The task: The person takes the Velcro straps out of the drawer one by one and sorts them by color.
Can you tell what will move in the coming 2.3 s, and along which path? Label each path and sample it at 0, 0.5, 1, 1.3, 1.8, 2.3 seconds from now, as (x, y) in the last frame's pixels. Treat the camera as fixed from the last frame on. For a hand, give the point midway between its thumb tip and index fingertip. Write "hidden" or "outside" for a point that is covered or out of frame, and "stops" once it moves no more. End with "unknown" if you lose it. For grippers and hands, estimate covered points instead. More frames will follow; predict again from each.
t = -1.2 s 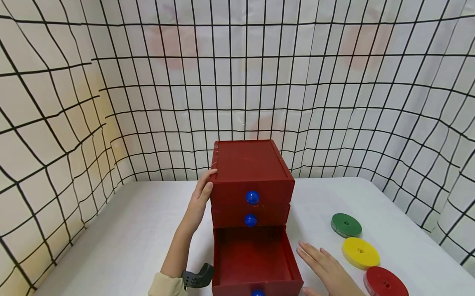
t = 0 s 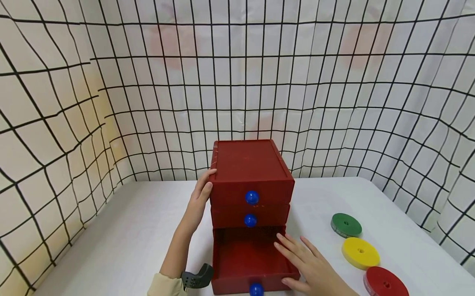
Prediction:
red drawer with blue knob: (254, 261) (252, 252) (250, 245) (249, 241) (249, 237) (248, 236)
right hand: (279, 260) (276, 246) (270, 233) (269, 229) (268, 225) (268, 224)

